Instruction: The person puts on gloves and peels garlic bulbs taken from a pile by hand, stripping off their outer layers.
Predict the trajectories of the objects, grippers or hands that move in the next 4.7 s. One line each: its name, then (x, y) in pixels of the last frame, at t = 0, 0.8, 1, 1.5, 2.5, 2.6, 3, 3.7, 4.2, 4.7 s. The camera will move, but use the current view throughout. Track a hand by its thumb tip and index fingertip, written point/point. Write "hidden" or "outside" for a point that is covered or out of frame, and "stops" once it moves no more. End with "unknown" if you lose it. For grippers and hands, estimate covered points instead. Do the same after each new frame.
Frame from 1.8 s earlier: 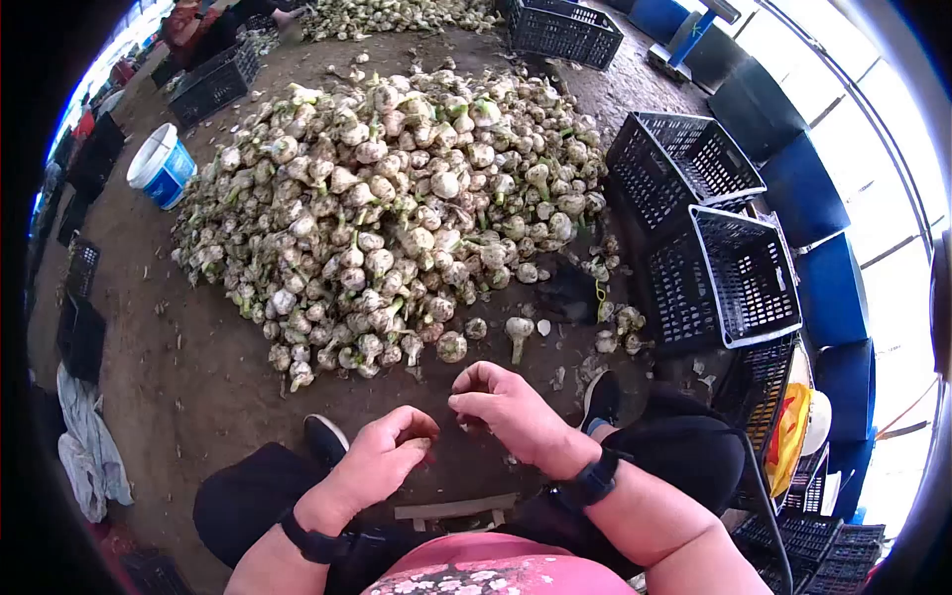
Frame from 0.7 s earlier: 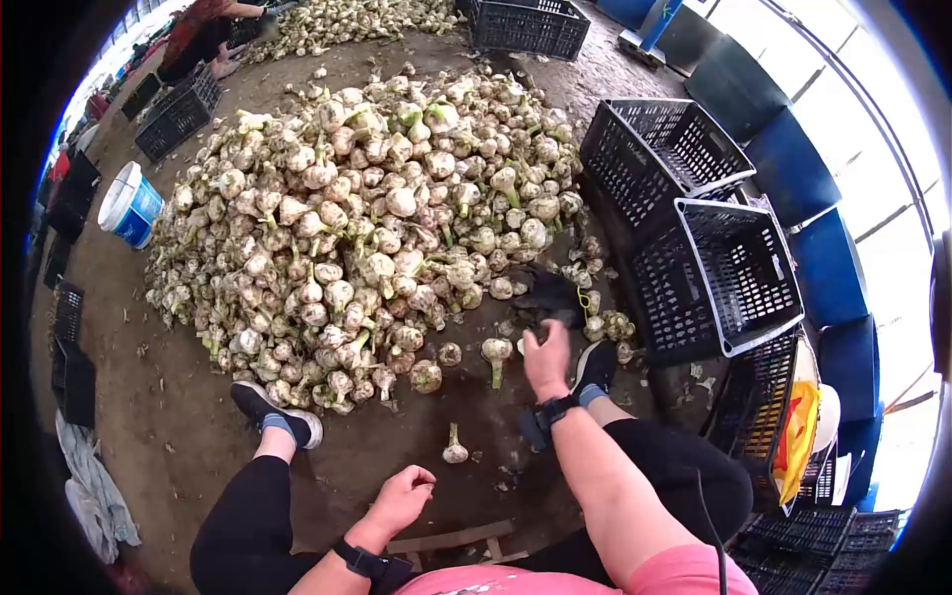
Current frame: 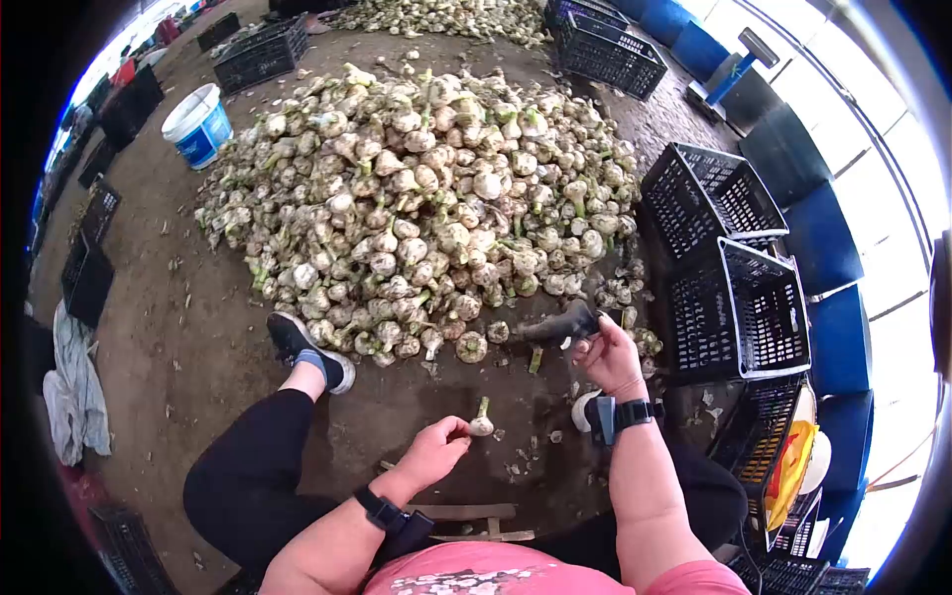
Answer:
dark work glove with yellow cuff: (559, 324) (444, 430) (444, 440) (444, 442) (446, 420) (453, 412) hidden hidden (283, 497) (476, 494)
left hand: (465, 437)/(471, 432) (438, 436)/(436, 430) (440, 437)/(440, 437) (434, 431)/(444, 435) (449, 455)/(451, 463) (456, 452)/(454, 457) (471, 477)/(496, 470) (294, 476)/(311, 459) (387, 487)/(394, 483) (452, 584)/(442, 570)
right hand: (603, 317)/(592, 311) (448, 445)/(454, 445) (447, 452)/(445, 446) (449, 452)/(452, 448) (447, 417)/(439, 405) (455, 387)/(436, 398) (442, 400)/(428, 403) (231, 501)/(242, 492) (222, 561)/(226, 538) (432, 450)/(424, 440)

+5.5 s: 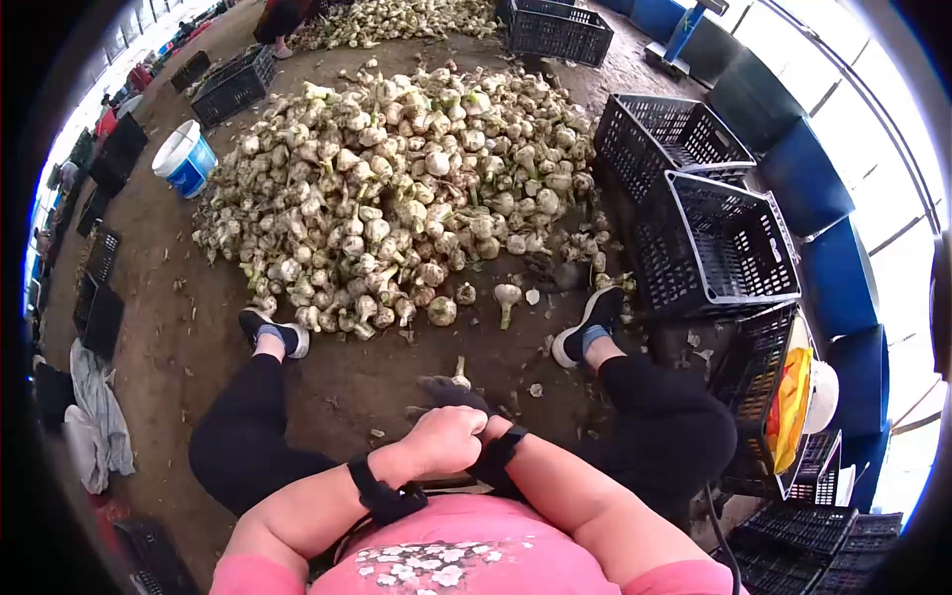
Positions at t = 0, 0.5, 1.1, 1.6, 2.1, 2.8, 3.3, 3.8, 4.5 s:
dark work glove with yellow cuff: (559, 274) (504, 306) (384, 375) (393, 374) (372, 384) (377, 392) (307, 363) (306, 372) (300, 384)
left hand: (467, 433)/(469, 430) (423, 396)/(426, 393) (378, 381)/(372, 354) (379, 375)/(380, 369) (365, 380)/(365, 375) (406, 410)/(416, 398) (308, 341)/(325, 320) (335, 329)/(350, 319) (347, 342)/(351, 332)
right hand: (430, 391)/(434, 364) (554, 281)/(552, 270) (380, 355)/(375, 342) (409, 358)/(406, 345) (389, 385)/(391, 376) (370, 386)/(375, 381) (343, 417)/(342, 407) (314, 430)/(326, 427) (312, 450)/(312, 445)

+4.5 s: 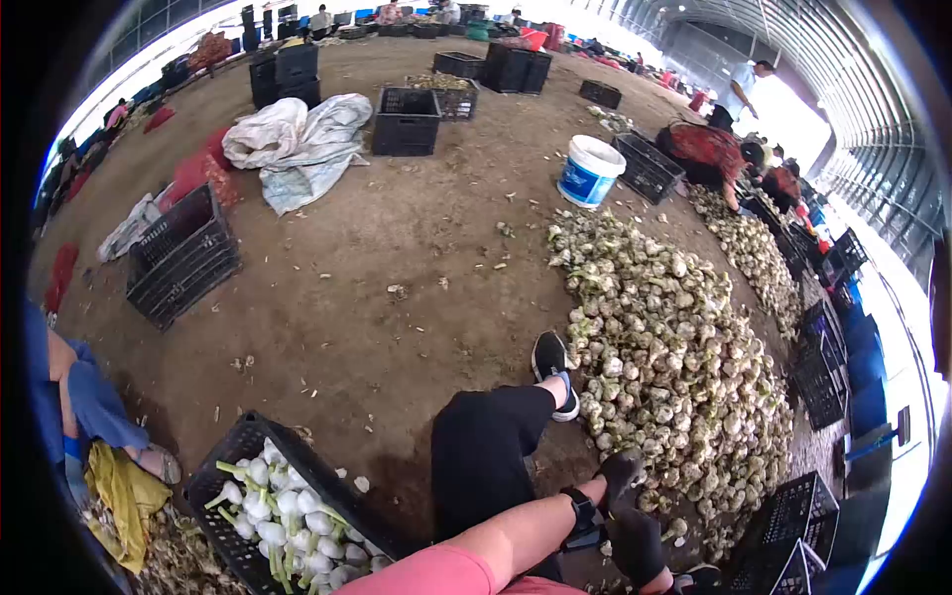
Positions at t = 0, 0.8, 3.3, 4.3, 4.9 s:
left hand: (638, 473)/(641, 469) (611, 546)/(610, 546) (396, 373)/(407, 384) (284, 245)/(289, 249) (365, 156)/(368, 165)
right hand: (608, 523)/(612, 521) (614, 538)/(614, 533) (643, 372)/(639, 379) (318, 136)/(315, 133) (275, 120)/(278, 122)

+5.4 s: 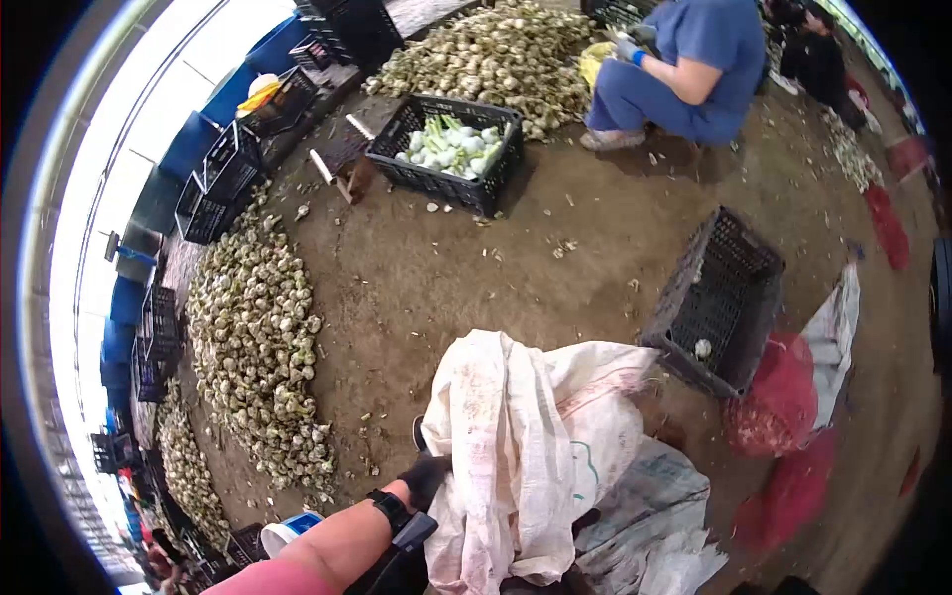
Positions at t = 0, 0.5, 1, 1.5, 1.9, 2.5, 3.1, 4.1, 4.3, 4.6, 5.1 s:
white woven sack: (521, 446) (294, 329) (236, 221) (226, 87) (286, 105) (267, 142) stops
clump of dirty garlic bulbs: hidden hidden hidden hidden hidden (261, 197) (261, 197) (261, 197) (261, 203) (254, 222) (265, 224)
left hand: (459, 456)/(468, 453) (270, 409)/(275, 388) (168, 235)/(180, 229) (213, 191)/(219, 195) (215, 256)/(221, 261) (278, 181)/(284, 184) (228, 224)/(227, 228) (275, 209)/(274, 212) (272, 213)/(272, 217) (271, 214)/(268, 218) (286, 213)/(286, 221)
right hand: outside (319, 351)/(351, 329) (326, 199)/(333, 190) (225, 48)/(232, 47) (288, 90)/(293, 91) (218, 166)/(224, 168) (204, 209)/(206, 215) (289, 186)/(290, 184) (271, 203)/(272, 202) (247, 220)/(244, 221) (242, 216)/(235, 219)

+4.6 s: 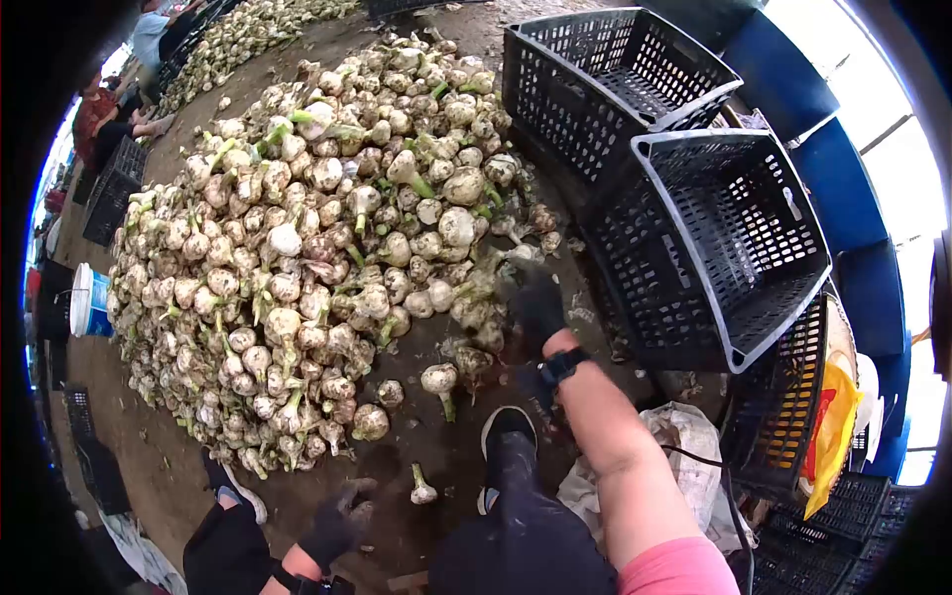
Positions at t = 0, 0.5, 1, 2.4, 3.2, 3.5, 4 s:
large garlic bulb with thick green stem: (440, 381) (440, 381) hidden (371, 531) (390, 486) (416, 520) (416, 520)
small white garlic bulb with thin stem: (422, 491) (422, 491) (383, 455) hidden hidden hidden hidden
left hand: (369, 504)/(372, 483) (368, 528)/(365, 507) (411, 484)/(398, 462) (302, 568)/(326, 561) (257, 571)/(290, 560) (265, 571)/(285, 562) (317, 575)/(326, 562)
right hand: (506, 285)/(516, 261) (461, 335)/(466, 298) (435, 394)/(415, 373) outside/(331, 567) (361, 580)/(352, 538) outside outside

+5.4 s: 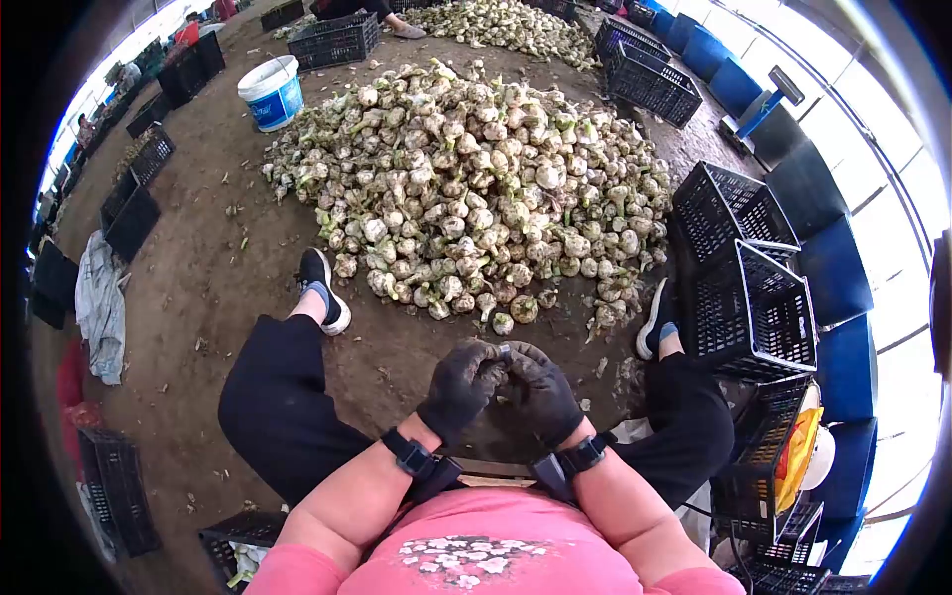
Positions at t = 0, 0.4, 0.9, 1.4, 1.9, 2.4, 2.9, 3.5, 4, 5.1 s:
small metal peeling blade: (503, 351) (502, 352) (492, 354) (489, 357) (472, 366) hidden hidden hidden hidden hidden
left hand: (491, 354)/(494, 347) (494, 365)/(492, 357) (483, 351)/(486, 325) (481, 354)/(492, 332) (473, 353)/(486, 332) (468, 354)/(473, 328) (468, 357)/(472, 317) (478, 352)/(475, 330) (493, 365)/(500, 336) (517, 351)/(520, 346)
right hand: (513, 360)/(502, 349) (506, 363)/(501, 350) (500, 362)/(493, 339) (486, 360)/(476, 343) (471, 365)/(458, 355) (461, 356)/(444, 344) (456, 364)/(438, 352) (466, 362)/(437, 356) (479, 385)/(457, 371) (522, 352)/(494, 353)

